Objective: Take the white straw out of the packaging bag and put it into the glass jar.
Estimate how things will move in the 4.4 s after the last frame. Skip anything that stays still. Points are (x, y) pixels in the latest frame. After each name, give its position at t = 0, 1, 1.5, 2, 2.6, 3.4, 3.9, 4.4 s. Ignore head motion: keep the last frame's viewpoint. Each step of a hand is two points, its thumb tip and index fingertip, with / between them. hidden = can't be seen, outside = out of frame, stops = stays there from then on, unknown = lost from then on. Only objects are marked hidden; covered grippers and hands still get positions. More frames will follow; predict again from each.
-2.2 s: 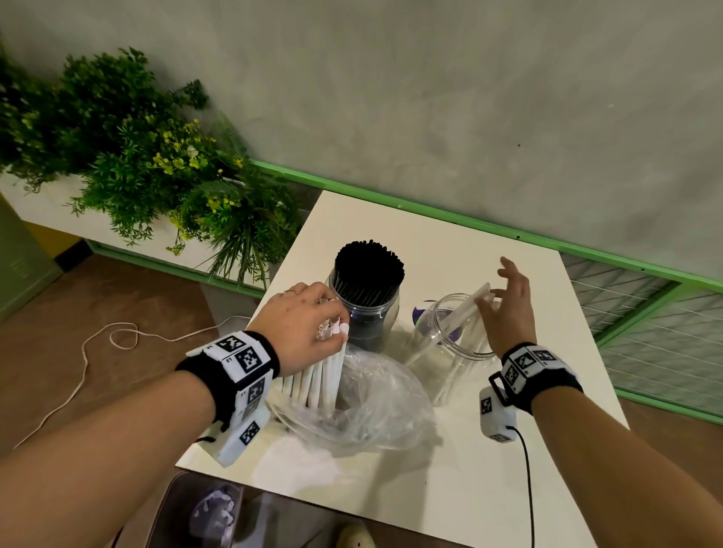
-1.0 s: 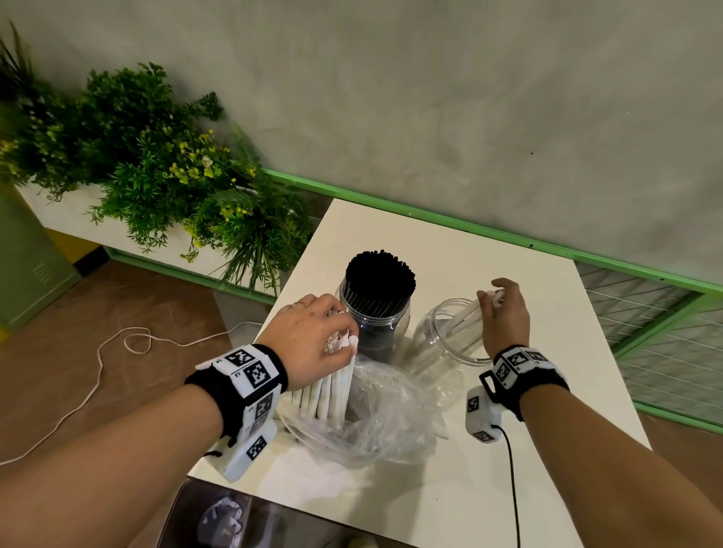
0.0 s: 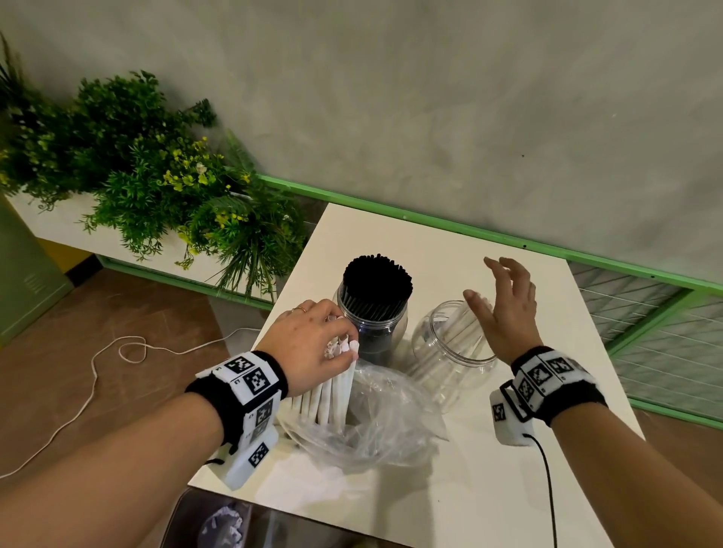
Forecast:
large bundle of white straws: (329, 390) (314, 392) (312, 393) (313, 393) (319, 391) stops
small bunch of white straws: hidden (355, 380) (366, 374) (448, 320) (486, 314) (453, 332) (457, 334) (450, 337)
left hand: (355, 353)/(354, 344) (336, 355)/(342, 340) (334, 349)/(336, 342) (340, 349)/(341, 344) stops
right hand: (469, 290)/(486, 263) (335, 364)/(344, 355) (375, 338)/(371, 311) (492, 272)/(508, 237) (535, 283)/(541, 242) (477, 302)/(486, 274) (503, 317)/(510, 290) (447, 310)/(479, 274)

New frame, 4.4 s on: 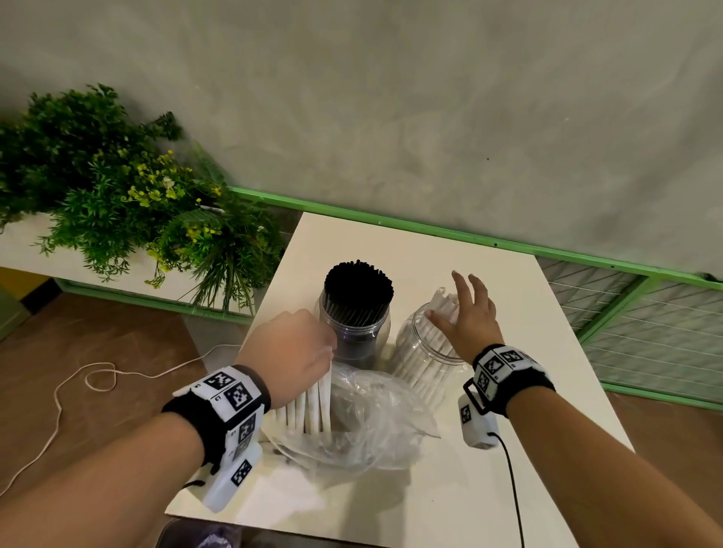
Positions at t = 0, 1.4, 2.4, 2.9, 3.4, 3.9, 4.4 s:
left hand: (330, 353)/(332, 351) (330, 353)/(330, 350) (325, 352)/(327, 350) (325, 351)/(327, 349) (326, 352)/(329, 348) (329, 378)/(322, 321) (305, 378)/(307, 339)
right hand: (428, 311)/(456, 274) (444, 296)/(453, 287) (451, 282)/(450, 288) (442, 296)/(447, 293) (443, 293)/(448, 281) (334, 385)/(343, 326) (290, 392)/(295, 359)

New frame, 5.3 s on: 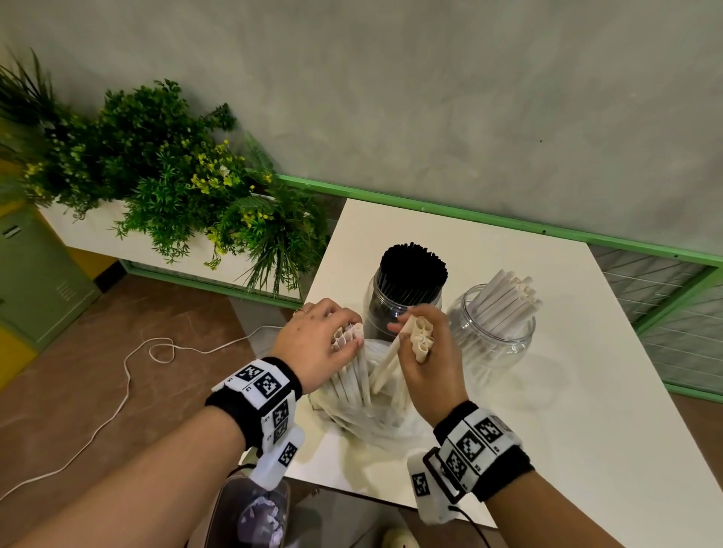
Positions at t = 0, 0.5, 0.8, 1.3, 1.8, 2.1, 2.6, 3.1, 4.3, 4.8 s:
large bundle of white straws: (350, 373) (354, 374) (355, 375) (359, 380) (357, 382) (361, 379) (370, 377) (376, 373) (372, 365) (373, 365)
small bunch of white straws: (399, 362) (411, 361) (414, 369) (407, 379) (409, 358) (472, 312) (563, 279) (525, 294) (502, 308) (494, 314)
left hand: (360, 339)/(356, 327) (367, 341)/(364, 329) (366, 342)/(365, 329) (372, 344)/(371, 331) (374, 345)/(373, 332) (374, 343)/(374, 329) (386, 339)/(382, 326) (389, 334)/(382, 324) (384, 323)/(374, 314) (386, 322)/(375, 314)
right hand: (404, 336)/(409, 312) (410, 335)/(421, 298) (413, 344)/(435, 306) (411, 351)/(415, 324) (431, 313)/(425, 299) (522, 274)/(535, 252) (623, 254)/(658, 233) (549, 274)/(562, 249) (523, 297)/(527, 273) (491, 327)/(491, 286)

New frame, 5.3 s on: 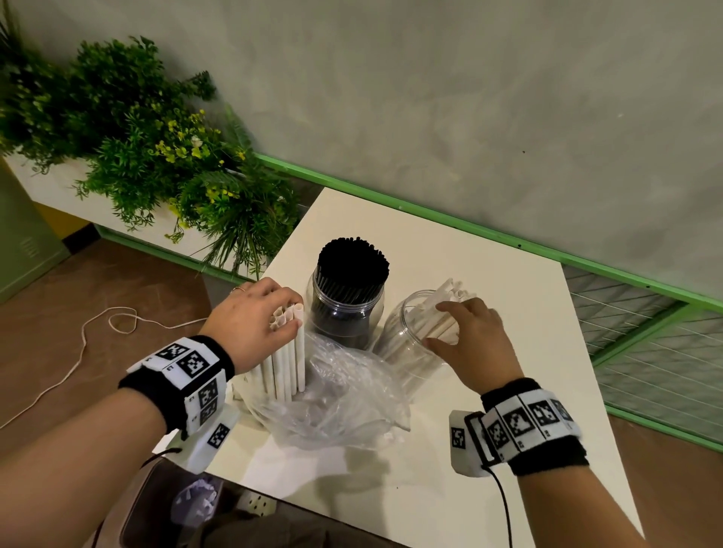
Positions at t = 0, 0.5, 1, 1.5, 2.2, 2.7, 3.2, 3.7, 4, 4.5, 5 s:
small bunch of white straws: (432, 321) (416, 326) (428, 317) (434, 321) (424, 316) (427, 316) (422, 316) (427, 313) (430, 311) (432, 314) (425, 315)
right hand: (427, 339)/(437, 307) (421, 305)/(410, 301) (446, 277)/(435, 271) (458, 291)/(465, 269) (425, 291)/(436, 258) (435, 279)/(440, 273) (417, 286)/(426, 276) (438, 277)/(440, 263) (449, 276)/(441, 269) (459, 278)/(458, 261) (432, 308)/(442, 262)

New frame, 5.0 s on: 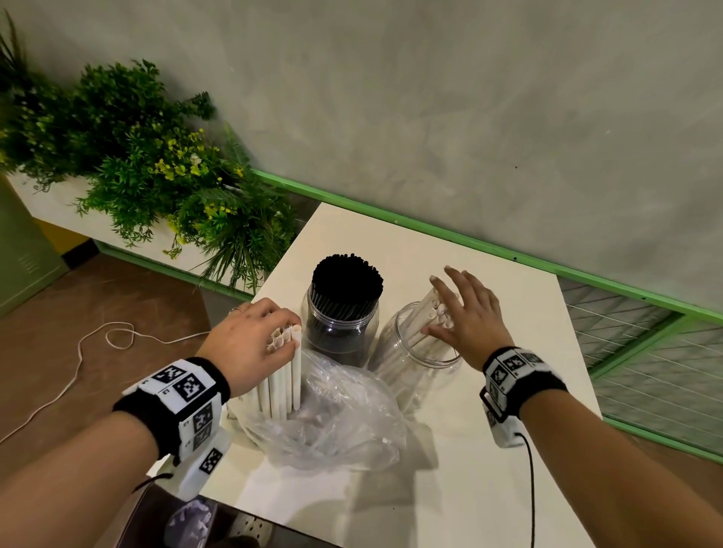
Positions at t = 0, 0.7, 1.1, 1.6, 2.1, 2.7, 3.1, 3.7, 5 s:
large bundle of white straws: (279, 381) (278, 381) (280, 380) (296, 386) (309, 394) (311, 402) (311, 406) (310, 398) (312, 397)
small bunch of white straws: hidden hidden hidden hidden (342, 383) (346, 377) (352, 385) (496, 268) (423, 315)
left hand: (296, 342)/(297, 330) (295, 342)/(296, 329) (299, 341)/(301, 327) (310, 354)/(318, 334) (330, 363)/(335, 324) (332, 356)/(338, 349) (331, 358)/(337, 348) (336, 344)/(341, 338) (336, 346)/(341, 339)
right hand: (426, 325)/(435, 278) (425, 293)/(432, 278) (430, 298)/(437, 279) (288, 387)/(295, 340) (329, 380)/(328, 357) (336, 358)/(357, 311) (370, 346)/(372, 301) (537, 251)/(599, 193) (438, 293)/(441, 256)

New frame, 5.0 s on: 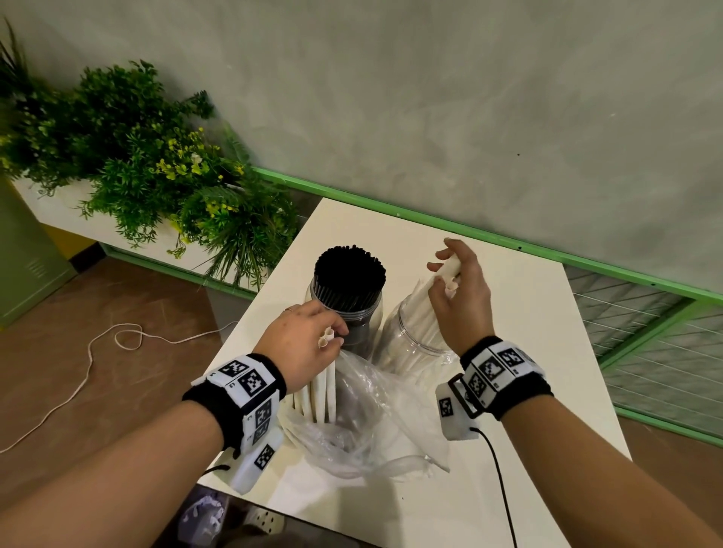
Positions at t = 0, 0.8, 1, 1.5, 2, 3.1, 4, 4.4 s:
large bundle of white straws: (317, 388) (317, 388) (319, 388) (318, 386) (321, 386) (317, 373) (312, 380) (312, 383)
small bunch of white straws: (427, 303) (426, 320) (417, 324) (417, 318) (417, 323) (433, 315) (433, 315) hidden
small bunch of white straws: hidden hidden hidden hidden hidden hidden (345, 373) (382, 343)
left hand: (340, 337)/(345, 329) (339, 337)/(345, 329) (340, 339)/(346, 331) (338, 340)/(344, 334) (344, 340)/(350, 332) (323, 357)/(322, 313) (328, 349)/(328, 334) (329, 345)/(334, 330)
right hand: (441, 281)/(444, 243) (433, 320)/(450, 279) (415, 303)/(423, 266) (412, 299)/(423, 279) (411, 301)/(415, 291) (315, 367)/(319, 328) (333, 347)/(336, 332) (400, 301)/(409, 272)

